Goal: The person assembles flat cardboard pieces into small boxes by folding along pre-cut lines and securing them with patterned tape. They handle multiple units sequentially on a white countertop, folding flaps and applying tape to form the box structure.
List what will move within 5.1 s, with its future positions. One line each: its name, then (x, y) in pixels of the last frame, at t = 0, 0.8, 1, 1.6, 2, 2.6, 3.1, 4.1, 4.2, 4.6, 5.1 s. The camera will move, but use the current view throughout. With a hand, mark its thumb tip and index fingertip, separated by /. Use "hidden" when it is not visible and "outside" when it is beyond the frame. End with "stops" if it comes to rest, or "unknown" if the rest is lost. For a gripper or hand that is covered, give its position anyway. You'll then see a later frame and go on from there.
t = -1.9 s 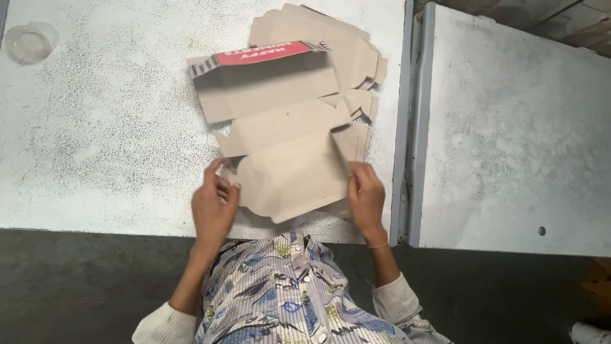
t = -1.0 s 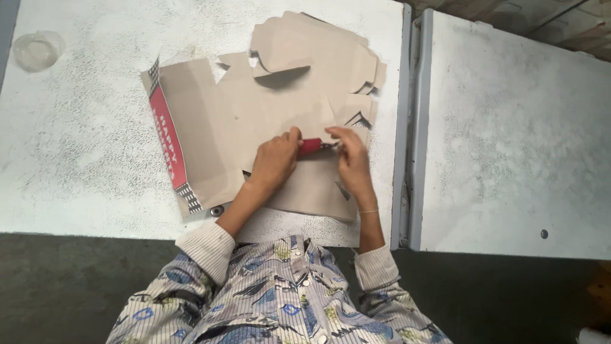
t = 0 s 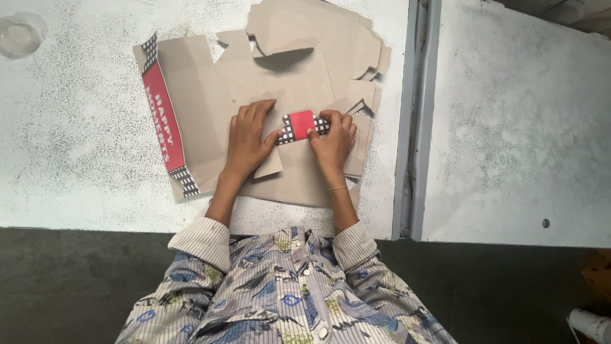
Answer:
cardboard box blank with red and checkered flaps: (239, 113) (238, 111) (236, 111) (234, 113) (235, 111) (237, 115) (244, 116) (270, 126) (269, 125) stops
left hand: (281, 134)/(272, 101) (281, 134)/(265, 92) (280, 137)/(267, 92) (283, 134)/(254, 86) (282, 135)/(251, 88) (281, 138)/(251, 94) (272, 185)/(269, 157) (298, 133)/(291, 102) (299, 134)/(290, 102) (301, 133)/(286, 99) (299, 133)/(285, 100)
right hand: (309, 132)/(322, 115) (278, 144)/(289, 144) (278, 141)/(289, 141) (295, 136)/(319, 138) (316, 133)/(341, 136) (340, 130)/(357, 133) (342, 135)/(344, 129) (322, 138)/(326, 142) (324, 137)/(328, 143) (323, 139)/(328, 143) (311, 146)/(318, 150)

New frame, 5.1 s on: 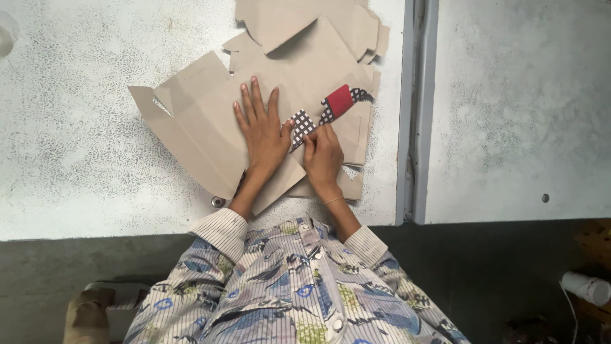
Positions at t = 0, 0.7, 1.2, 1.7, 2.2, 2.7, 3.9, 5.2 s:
cardboard box blank with red and checkered flaps: (256, 115) (260, 113) (258, 114) (270, 124) (281, 95) (284, 94) (285, 92) (258, 57)
left hand: (292, 124)/(274, 91) (290, 122)/(269, 88) (289, 156)/(278, 124) (287, 178)/(291, 172) (306, 136)/(309, 113) (311, 141)/(320, 115) (309, 137)/(319, 110) (310, 111)/(306, 90)
right hand: (305, 137)/(312, 141) (289, 154)/(295, 154) (293, 171)/(296, 159) (316, 153)/(315, 153) (309, 162)/(315, 136) (332, 118)/(336, 115) (313, 155)/(325, 155) (320, 156)/(317, 148)

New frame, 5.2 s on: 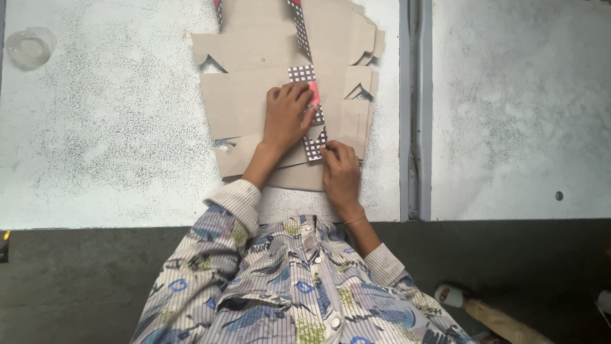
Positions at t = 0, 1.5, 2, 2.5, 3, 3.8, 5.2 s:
cardboard box blank with red and checkered flaps: (263, 62) (260, 68) (261, 71) (264, 72) (266, 67) (260, 72) (199, 87)
left hand: (314, 113)/(310, 93) (318, 146)/(314, 102) (318, 146)/(316, 102) (317, 147)/(317, 104) (292, 159)/(287, 124) (234, 182)/(244, 168) (220, 168)/(215, 136)
right hand: (325, 158)/(321, 149) (320, 129)/(327, 131) (322, 146)/(330, 146) (322, 162)/(330, 162) (324, 159)/(333, 153) (333, 157)/(336, 146) (269, 156)/(262, 152)

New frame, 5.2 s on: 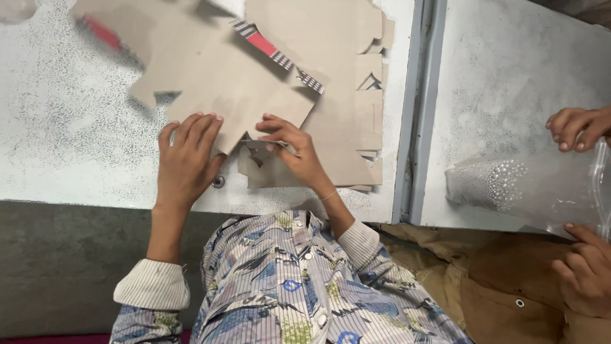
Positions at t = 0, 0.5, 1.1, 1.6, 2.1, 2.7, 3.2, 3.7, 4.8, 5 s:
cardboard box blank with red and checkered flaps: (205, 67) (236, 116) (261, 120) (260, 117) (258, 118) (256, 115) (257, 113) (247, 113) (246, 128) (244, 128)
left hand: (219, 155)/(218, 121) (269, 157)/(276, 149) (304, 123)/(301, 102) (307, 127)/(317, 111) (302, 127)/(319, 109) (303, 120)/(321, 102) (300, 121)/(319, 103) (314, 118)/(314, 100) (320, 131)/(334, 107) (319, 134)/(337, 108)
right hand: (271, 146)/(264, 142) (346, 164)/(334, 149) (317, 145)/(319, 122) (338, 119)/(341, 115) (334, 111)/(339, 113) (305, 134)/(308, 134) (283, 151)/(291, 151) (358, 118)/(350, 98) (339, 115)/(345, 110) (352, 109)/(355, 109)

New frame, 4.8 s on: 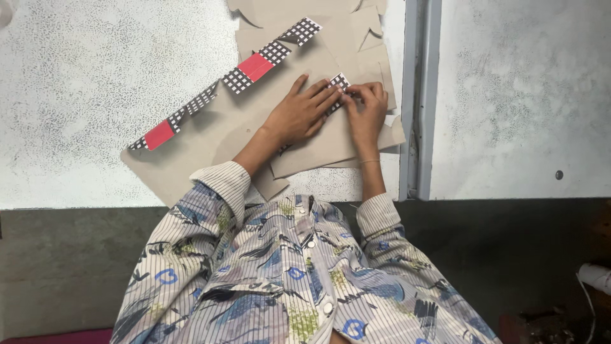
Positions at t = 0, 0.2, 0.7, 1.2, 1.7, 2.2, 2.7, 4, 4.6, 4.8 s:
cardboard box blank with red and checkered flaps: (248, 119) (247, 120) (249, 124) (253, 123) (250, 125) (272, 96) (187, 76) (215, 66) (322, 78) (324, 73)
stack of flat cardboard blanks: (353, 62) (353, 62) (353, 62) (353, 62) (353, 62) (353, 62) (353, 62) (315, 111) (251, 77) (251, 77)
left hand: (324, 117)/(338, 90) (324, 120)/(341, 92) (339, 102)/(349, 87) (343, 95)/(354, 86) (294, 180)/(278, 121) (224, 159)/(226, 150) (98, 118)/(105, 113) (154, 112)/(159, 116) (343, 159)/(344, 136) (325, 145)/(340, 121)
right hand: (344, 98)/(349, 93) (357, 91)/(360, 91) (356, 95)/(363, 100) (332, 118)/(339, 122) (348, 110)/(364, 90) (418, 63)/(424, 61) (320, 121)/(324, 121) (371, 131)/(392, 116) (362, 113)/(359, 110) (361, 110)/(366, 95)

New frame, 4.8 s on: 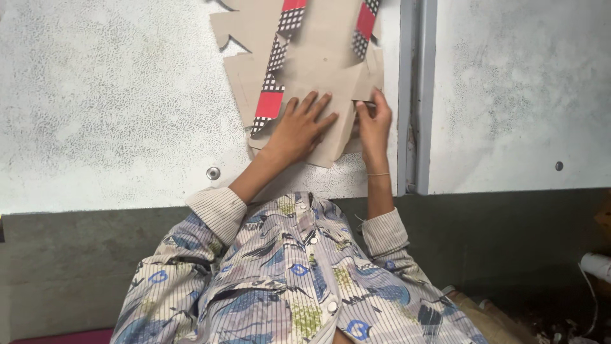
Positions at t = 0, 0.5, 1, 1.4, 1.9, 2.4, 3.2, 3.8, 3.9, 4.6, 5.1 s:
cardboard box blank with red and checkered flaps: (320, 63) (318, 60) (315, 57) (317, 55) (318, 57) (313, 55) (313, 51) (315, 52) (315, 52) (314, 50) (294, 46)
left hand: (322, 138)/(337, 112) (332, 102)/(338, 73) (340, 99)/(345, 75) (337, 97)/(344, 74) (336, 97)/(342, 72) (335, 95)/(340, 69) (338, 98)/(348, 81) (336, 100)/(351, 80) (336, 100)/(351, 80) (334, 93)/(346, 75) (310, 130)/(311, 95)
right hand: (358, 101)/(364, 85) (343, 91)/(344, 82) (361, 55)/(367, 60) (355, 60)/(363, 63) (352, 80)/(359, 84) (354, 92)/(360, 92) (351, 88)/(358, 91) (342, 123)/(351, 128) (339, 134)/(349, 140) (332, 158)/(341, 160) (323, 144)/(349, 141)

